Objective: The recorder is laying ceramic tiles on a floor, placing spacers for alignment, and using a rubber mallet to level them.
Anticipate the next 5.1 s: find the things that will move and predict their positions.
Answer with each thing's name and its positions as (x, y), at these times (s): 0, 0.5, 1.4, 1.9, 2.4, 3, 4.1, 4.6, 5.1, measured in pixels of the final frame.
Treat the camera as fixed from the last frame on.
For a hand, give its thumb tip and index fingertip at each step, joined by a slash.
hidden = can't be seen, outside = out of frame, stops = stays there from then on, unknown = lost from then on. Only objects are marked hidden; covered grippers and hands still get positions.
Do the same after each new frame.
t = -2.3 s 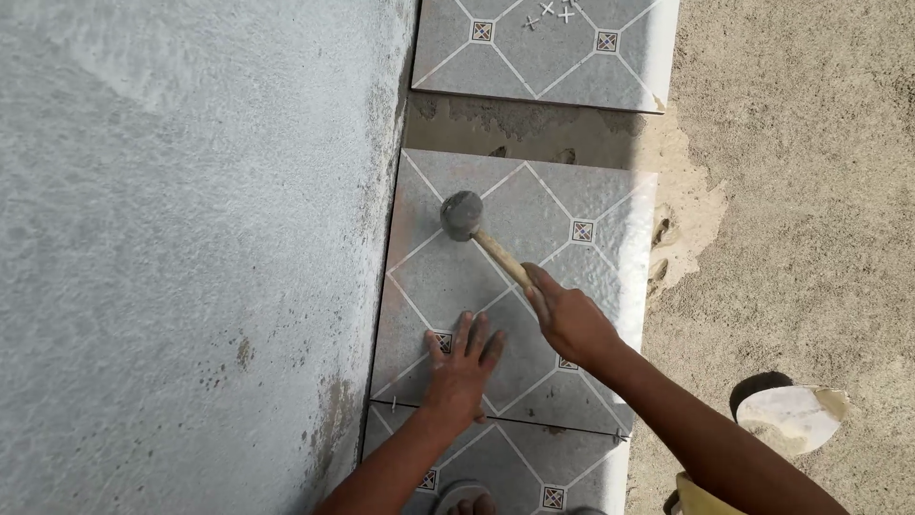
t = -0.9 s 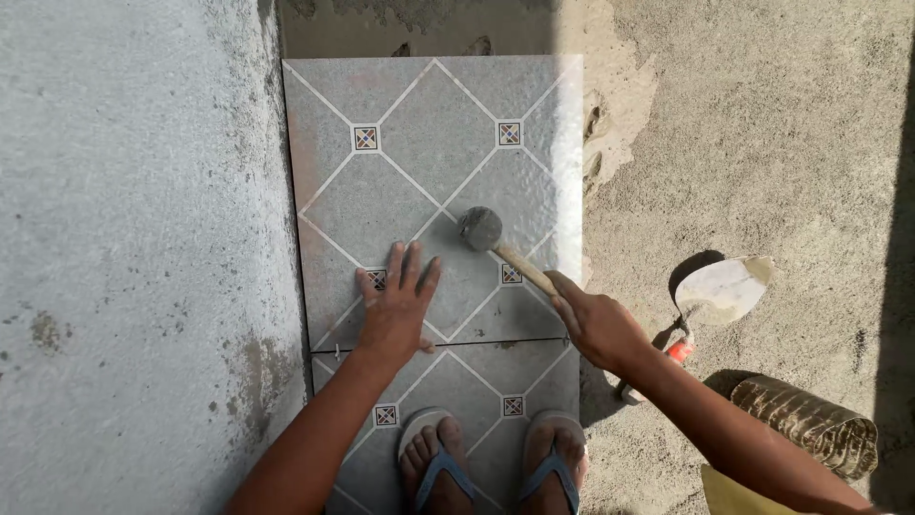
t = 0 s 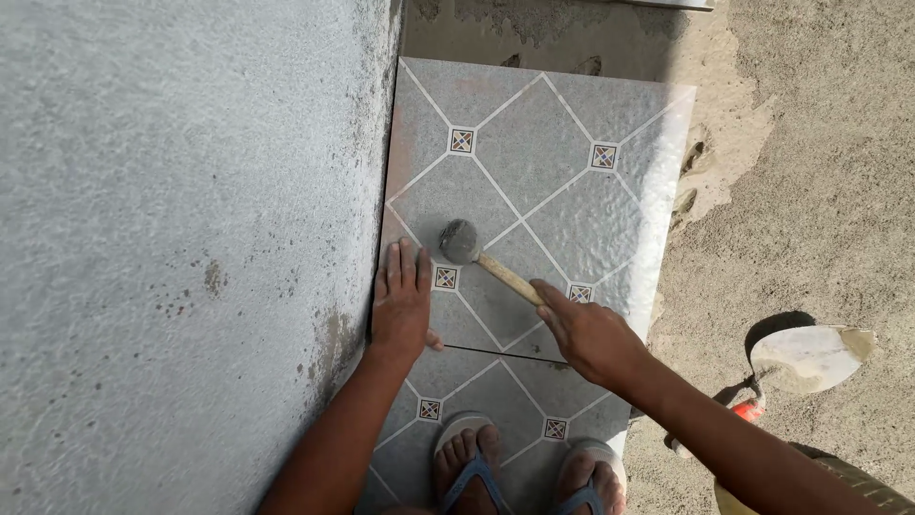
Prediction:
rubber mallet with wooden handle: (495, 267) (478, 205) (614, 323) (616, 329) (624, 245) (588, 216) (627, 327) (605, 301) (583, 273)
left hand: (439, 351)/(417, 249) (435, 352)/(415, 252) (525, 365)/(527, 268) (533, 361)/(527, 266) (526, 368)/(531, 273) (495, 188)/(461, 150) (490, 162)/(454, 175) (493, 149)/(461, 144) (477, 195)/(442, 198)
right hand: (538, 310)/(534, 279) (515, 246)/(515, 225) (651, 373)/(646, 337) (652, 373)/(646, 339) (656, 295)/(653, 270) (608, 248)/(618, 252) (626, 324)/(629, 304) unknown

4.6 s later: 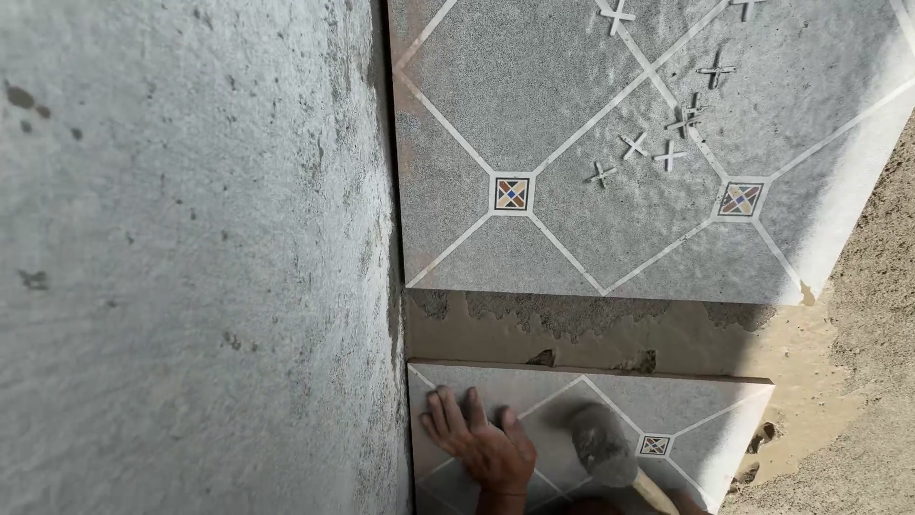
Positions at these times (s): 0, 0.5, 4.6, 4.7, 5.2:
rubber mallet with wooden handle: (611, 504) (592, 482) outside (594, 467) (515, 499)
left hand: (505, 409)/(470, 390) (486, 412)/(449, 400) (478, 483)/(439, 460) (470, 473)/(430, 453) (471, 456)/(427, 447)

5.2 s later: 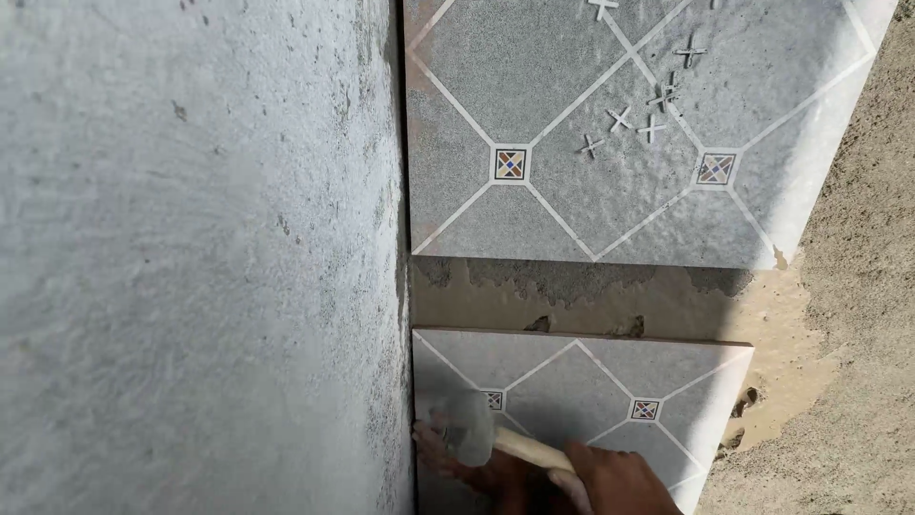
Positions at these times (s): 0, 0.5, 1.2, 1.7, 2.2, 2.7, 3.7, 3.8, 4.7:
rubber mallet with wooden handle: (515, 445) (568, 422) (577, 453) outside outside (536, 495) (485, 468) (509, 478) (528, 424)
left hand: (472, 410)/(430, 401) (449, 411)/(407, 400) outside/(484, 484) outside/(456, 459) outside/(456, 457) outside/(441, 447) (434, 474)/(416, 445) (438, 486)/(413, 448) outside/(403, 460)
right hand: (551, 455)/(570, 451) (603, 457)/(621, 464) (594, 507)/(597, 507) outside outside outside outside outside (543, 464)/(549, 459)

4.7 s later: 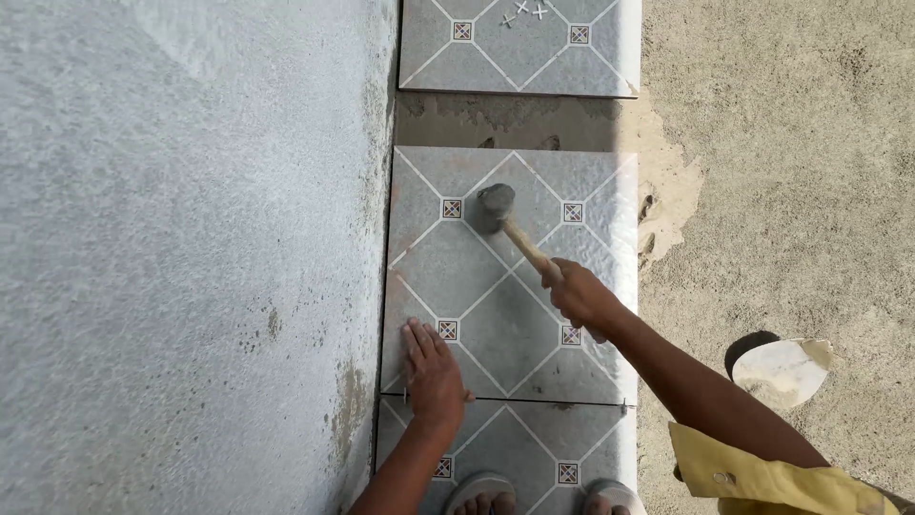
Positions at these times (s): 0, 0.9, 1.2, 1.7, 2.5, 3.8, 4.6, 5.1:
rubber mallet with wooden handle: (522, 240) (592, 277) (611, 274) (562, 252) (483, 278) (582, 352) (514, 388) (514, 388)
small white cross-shaped tile spacer: (625, 408) (625, 408) (625, 408) (625, 408) (625, 408) (625, 408) (625, 408) (614, 367)
left hand: (474, 394)/(424, 324) (469, 389)/(420, 319) (464, 386)/(416, 326) (463, 390)/(416, 326) (463, 396)/(415, 323) (457, 386)/(408, 315) (425, 321)/(415, 302) (425, 321)/(412, 304)
right hand: (542, 261)/(549, 282) (610, 302)/(612, 330) (637, 306)/(633, 337) (589, 271)/(591, 300) (514, 292)/(524, 320) (603, 384)/(606, 402) (615, 383)/(619, 380) (608, 379)/(614, 378)

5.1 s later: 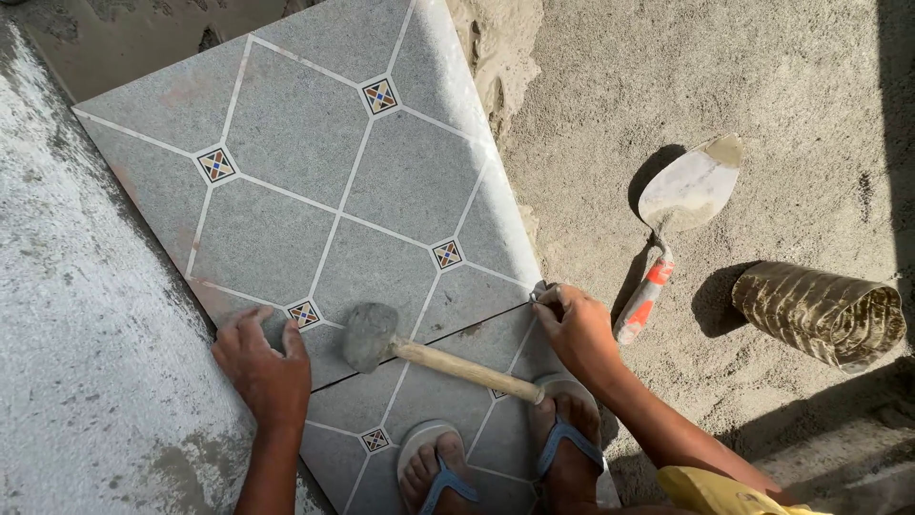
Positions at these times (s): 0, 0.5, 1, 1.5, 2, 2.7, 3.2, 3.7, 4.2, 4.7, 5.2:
small white cross-shaped tile spacer: (535, 296) (565, 300) (547, 292) (545, 292) (541, 294) (538, 319) (534, 329) (526, 330) (529, 332) (529, 336) (525, 356)
left hand: (295, 327)/(269, 315) (295, 331)/(267, 319) (296, 333)/(269, 323) (294, 332)/(268, 319) (280, 338)/(257, 329) (530, 324)/(524, 301) (528, 330)/(523, 321) (520, 337)/(530, 330) (522, 338)/(527, 323) (515, 323)/(521, 307) (515, 350)/(516, 338)
right hand: (535, 306)/(543, 301) (571, 301)/(573, 298) (564, 295)/(557, 288) (559, 295)/(553, 281) (564, 300)/(551, 278) (551, 320)/(551, 314) (544, 333)/(547, 323) (537, 331)/(548, 314) (539, 331)/(547, 314) (538, 326)/(546, 307) (535, 344)/(532, 314)

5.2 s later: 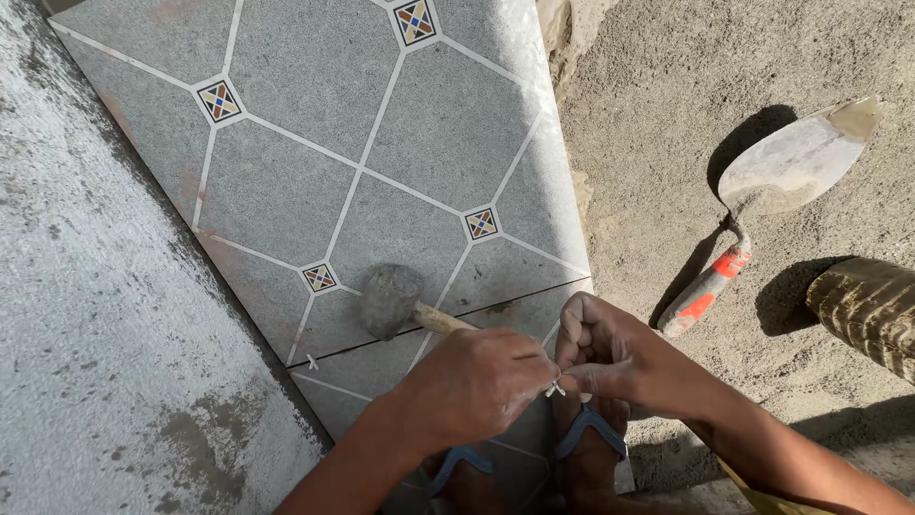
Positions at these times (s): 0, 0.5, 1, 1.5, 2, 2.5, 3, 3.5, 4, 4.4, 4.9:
small white cross-shaped tile spacer: (555, 388) (558, 395) (558, 391) (570, 329) (579, 283) (583, 284) (572, 289) (570, 290) (562, 295) (560, 298) (552, 300)
left hand: (544, 389)/(547, 376) (542, 399)/(525, 397) (551, 393)/(551, 380) (538, 406)/(529, 400) (461, 311)/(459, 304) (462, 319)/(460, 310) (461, 318)/(460, 310) (460, 322)/(460, 313) (452, 323)/(451, 316) (455, 322)/(454, 313) (410, 295)/(409, 287)
right hand: (568, 381)/(568, 344) (559, 393)/(555, 356) (566, 381)/(559, 347) (545, 406)/(537, 375) (612, 287)/(605, 283) (606, 288)/(605, 281) (589, 299)/(585, 285) (590, 303)/(586, 284) (589, 308)/(583, 288) (591, 316)/(583, 290) (592, 337)/(589, 308)

